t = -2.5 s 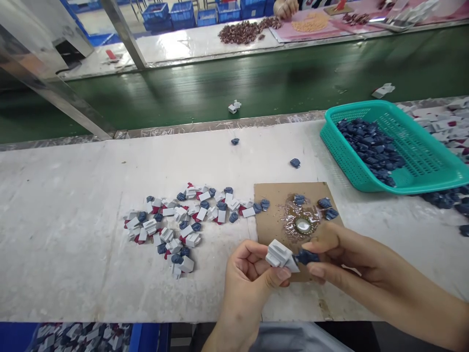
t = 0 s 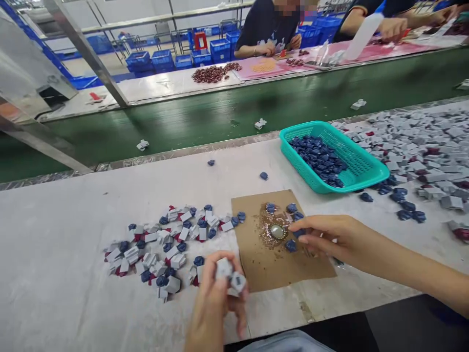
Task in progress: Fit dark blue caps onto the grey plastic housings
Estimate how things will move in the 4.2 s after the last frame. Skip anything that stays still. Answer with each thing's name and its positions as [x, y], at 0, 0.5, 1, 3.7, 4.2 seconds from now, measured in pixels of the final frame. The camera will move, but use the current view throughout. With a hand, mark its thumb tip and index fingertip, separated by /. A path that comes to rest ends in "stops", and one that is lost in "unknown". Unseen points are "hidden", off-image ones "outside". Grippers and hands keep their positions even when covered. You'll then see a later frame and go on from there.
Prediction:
grey plastic housing: [230, 276] [247, 260] [243, 259] hidden hidden
dark blue cap: [300, 233] [279, 230] hidden hidden hidden
grey plastic housing: [143, 145] [143, 145] [143, 145] [160, 237] [211, 240]
dark blue cap: hidden hidden hidden [372, 196] [298, 231]
left hand: [234, 273]/[232, 260] [249, 249]/[253, 249] [247, 258]/[241, 256] [163, 237]/[151, 241] [219, 244]/[214, 232]
right hand: [298, 239]/[291, 238] [276, 233]/[271, 231] [280, 232]/[290, 244] [368, 197]/[365, 199] [295, 232]/[289, 229]

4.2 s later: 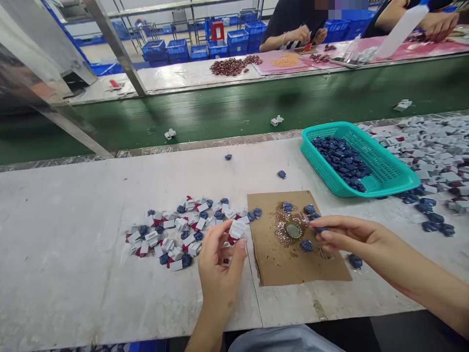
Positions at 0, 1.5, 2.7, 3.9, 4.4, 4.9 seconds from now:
grey plastic housing: [237, 230] [262, 262] [255, 275] hidden hidden hidden
dark blue cap: [320, 231] [284, 262] hidden hidden hidden hidden
grey plastic housing: [170, 134] [170, 134] hidden hidden hidden [228, 247]
left hand: [239, 235]/[233, 223] [274, 266]/[260, 268] [242, 268]/[262, 254] unknown
right hand: [317, 231]/[309, 228] [283, 265]/[279, 276] [239, 223]/[223, 282] unknown

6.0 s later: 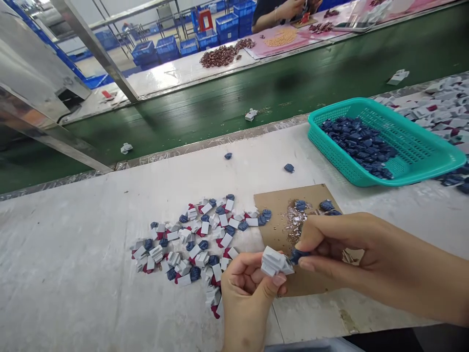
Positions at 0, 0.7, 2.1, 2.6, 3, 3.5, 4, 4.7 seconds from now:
dark blue cap: [300, 256] [293, 268] hidden [252, 253] stops
grey plastic housing: [126, 148] [126, 148] [33, 165] outside [249, 312] [317, 279] [293, 269] [288, 266]
dark blue cap: hidden hidden hidden hidden [457, 178] [458, 201] [361, 224] [317, 235]
left hand: [291, 267]/[272, 261] [280, 282]/[277, 255] [72, 166]/[65, 166] [156, 283]/[145, 283] unknown
right hand: [298, 251]/[306, 262] [274, 225]/[266, 248] unknown

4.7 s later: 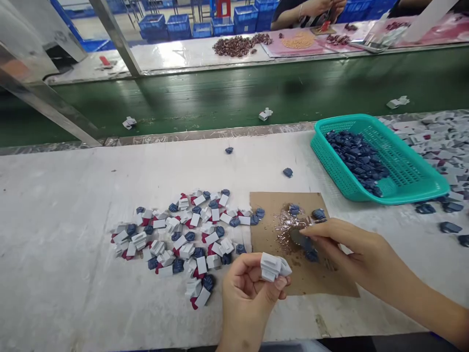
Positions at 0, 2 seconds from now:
right hand: [317, 233]/[301, 233] [309, 244]/[308, 254]

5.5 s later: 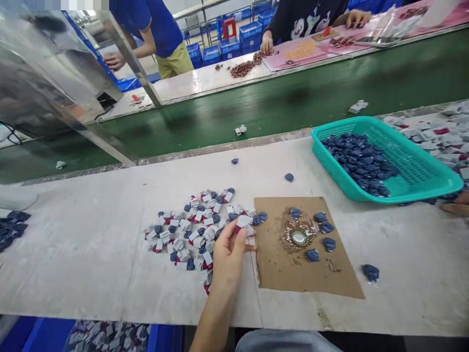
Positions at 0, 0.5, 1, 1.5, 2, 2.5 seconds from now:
grey plastic housing: [245, 226] [264, 249] [256, 250] [262, 256] [269, 263] [259, 279]
dark blue cap: hidden [328, 243] [309, 247] [287, 253] [281, 259] [273, 280]
left hand: [248, 225]/[246, 220] [266, 248]/[271, 246] [260, 249]/[262, 244] [270, 257]/[266, 251] [278, 271]/[268, 261] [275, 292]/[267, 269]

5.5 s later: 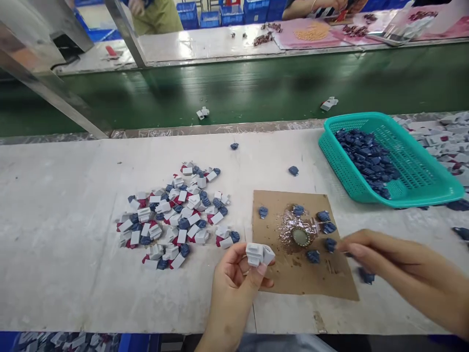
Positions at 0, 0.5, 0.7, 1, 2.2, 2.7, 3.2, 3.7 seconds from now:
grey plastic housing: [259, 254] [263, 258] [262, 258] [266, 264] hidden hidden hidden hidden
dark blue cap: [346, 250] [311, 235] [300, 236] [304, 240] hidden hidden hidden hidden
grey plastic housing: [203, 113] [203, 113] [203, 113] [203, 113] hidden hidden [324, 266] [281, 264]
left hand: [272, 256]/[261, 251] [279, 259]/[268, 255] [278, 259]/[268, 254] [280, 268]/[269, 261] [147, 106]/[143, 100] unknown
right hand: [337, 245]/[326, 250] [316, 240]/[302, 230] [313, 241]/[303, 239] [311, 247]/[305, 247] unknown

